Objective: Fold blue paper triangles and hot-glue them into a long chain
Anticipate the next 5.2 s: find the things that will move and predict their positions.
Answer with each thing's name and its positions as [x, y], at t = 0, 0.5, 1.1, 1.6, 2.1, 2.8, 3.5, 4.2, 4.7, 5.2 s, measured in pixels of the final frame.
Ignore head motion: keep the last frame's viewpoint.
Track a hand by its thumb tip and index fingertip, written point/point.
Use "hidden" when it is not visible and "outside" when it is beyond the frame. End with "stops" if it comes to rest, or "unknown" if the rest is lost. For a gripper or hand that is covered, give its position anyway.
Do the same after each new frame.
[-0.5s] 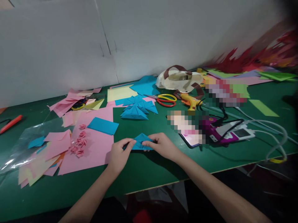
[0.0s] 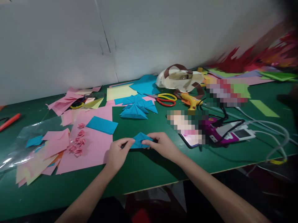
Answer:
folded blue paper triangle: [140, 141] [153, 115] [145, 120] [146, 134] [146, 132] [144, 134] [144, 134] [144, 134] [143, 138] [143, 138]
folded blue paper triangle: [134, 112] [134, 112] [132, 114] [126, 135] [126, 135] [126, 136] [124, 137] stops
yellow hot glue gun: [189, 100] [189, 100] [189, 100] [189, 100] [189, 100] [189, 100] [189, 100] [189, 100] [187, 99] [188, 86]
left hand: [133, 139]/[135, 141] [124, 130]/[124, 120] [128, 130]/[132, 132] [125, 148]/[133, 146] [129, 148]/[136, 142] [128, 150]/[135, 143] [143, 153]/[140, 142] [143, 153]/[140, 143] [155, 164]/[140, 142] [154, 164]/[141, 143]
right hand: [142, 141]/[146, 147] [155, 123]/[157, 114] [151, 123]/[147, 117] [152, 136]/[147, 132] [152, 133]/[147, 131] [152, 134]/[146, 133] [150, 136]/[144, 132] [149, 134]/[146, 125] [182, 104]/[188, 102] [181, 97]/[186, 98]

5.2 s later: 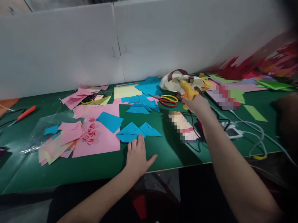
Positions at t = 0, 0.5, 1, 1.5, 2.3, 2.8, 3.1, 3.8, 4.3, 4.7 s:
yellow hot glue gun: [188, 90] [151, 115] [149, 123] [148, 124] [152, 121] [153, 121] [155, 123] [151, 125] [150, 124] [154, 124]
right hand: [182, 99]/[186, 100] [155, 123]/[157, 118] [152, 128]/[155, 122] [152, 128]/[155, 123] [156, 125]/[157, 122] [158, 125]/[159, 122] [161, 127]/[162, 123] [157, 127]/[155, 121] [156, 127]/[153, 120] [161, 126]/[159, 121]

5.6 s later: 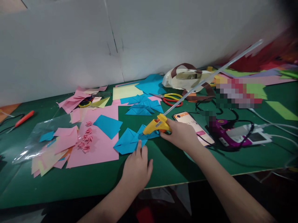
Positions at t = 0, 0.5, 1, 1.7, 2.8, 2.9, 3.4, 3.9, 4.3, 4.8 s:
folded blue paper triangle: [144, 133] [148, 142] [146, 143] [145, 143] [145, 143] [145, 143] [145, 143] [146, 143] [146, 142] [146, 140]
folded blue paper triangle: [127, 141] [127, 143] [128, 143] [132, 140] [133, 146] [133, 146] [133, 145] [135, 145] [133, 142] [132, 140]
yellow hot glue gun: [157, 125] [156, 118] stops
left hand: [147, 159]/[146, 148] [133, 155]/[140, 150] [133, 153]/[140, 152] [136, 149]/[135, 150] [138, 149]/[135, 144] [138, 148]/[136, 144] [138, 148]/[137, 141] [140, 151]/[139, 142] [137, 154]/[142, 146] [136, 152]/[139, 153]
right hand: [161, 131]/[164, 124] [160, 127]/[164, 117] [145, 142]/[146, 141] [145, 148]/[141, 148] [143, 148]/[144, 154] [144, 148]/[145, 154] [144, 148]/[142, 154] [145, 154]/[140, 152] [146, 154]/[141, 153] [145, 153]/[143, 153]

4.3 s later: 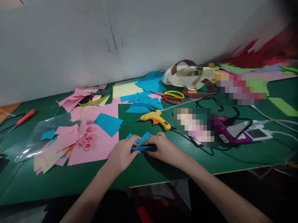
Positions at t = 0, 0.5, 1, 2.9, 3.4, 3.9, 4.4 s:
folded blue paper triangle: [146, 139] [146, 138] [146, 138] [145, 133] [143, 136] [149, 140] [148, 144]
folded blue paper triangle: [133, 140] [132, 138] [132, 138] [127, 139] [130, 143] [131, 146] [130, 148]
yellow hot glue gun: [155, 117] [155, 117] [155, 117] [155, 117] [155, 117] [154, 117] [160, 107]
left hand: [137, 151]/[142, 143] [136, 150]/[139, 151] [138, 151]/[141, 152] [134, 140]/[129, 127] [135, 144]/[136, 140] [134, 143]/[135, 139] [130, 144]/[132, 144]
right hand: [146, 152]/[141, 150] [145, 151]/[143, 151] [145, 151]/[145, 153] [145, 144]/[142, 144] [142, 147]/[143, 146] [162, 124]/[166, 119] [167, 119]/[169, 111]

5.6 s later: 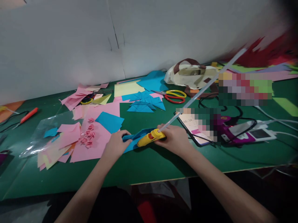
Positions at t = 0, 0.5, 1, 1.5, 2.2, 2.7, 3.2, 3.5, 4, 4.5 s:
folded blue paper triangle: [146, 133] [144, 132] [144, 132] [144, 132] [144, 133] [147, 136] [155, 145] [154, 133] [154, 130] [156, 124]
folded blue paper triangle: [130, 142] [130, 142] [130, 142] [130, 142] [130, 142] [129, 148] [131, 151] [130, 146] [133, 146] [136, 136]
yellow hot glue gun: [152, 137] [152, 138] [152, 135] [154, 133] [155, 138] [155, 115] [152, 118] stops
left hand: [130, 140]/[132, 139] [131, 139]/[131, 138] [131, 139]/[132, 138] [131, 139]/[131, 138] [131, 139]/[131, 137] [133, 145]/[131, 139] [138, 149]/[134, 146] [139, 145]/[134, 139] [144, 146]/[138, 138] [143, 137]/[141, 137]
right hand: [156, 138]/[155, 133] [157, 135]/[149, 126] [158, 133]/[151, 122] [159, 134]/[154, 123] [159, 132]/[158, 128] [160, 122]/[170, 116] [161, 123]/[159, 123] [154, 132]/[152, 126] [145, 148]/[143, 147] [146, 140]/[146, 138]

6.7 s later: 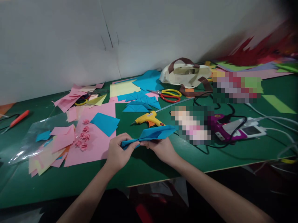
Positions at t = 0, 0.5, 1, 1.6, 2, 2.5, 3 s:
folded blue paper triangle: [156, 133] [156, 133] [157, 135] [147, 130] [138, 133] [138, 138] [137, 143]
folded blue paper triangle: [129, 143] [130, 143] [129, 143] [120, 137] [114, 136] [110, 139] [109, 144]
left hand: [137, 141]/[133, 148] [138, 142]/[137, 146] [137, 141]/[137, 145] [129, 137]/[129, 139] [123, 137]/[123, 137] [134, 142]/[136, 136] [134, 143]/[135, 142]
right hand: [140, 142]/[144, 143] [140, 143]/[145, 142] [140, 142]/[142, 140] [145, 137]/[153, 113] [147, 136]/[145, 137] [142, 141]/[141, 135] [154, 125]/[152, 125]

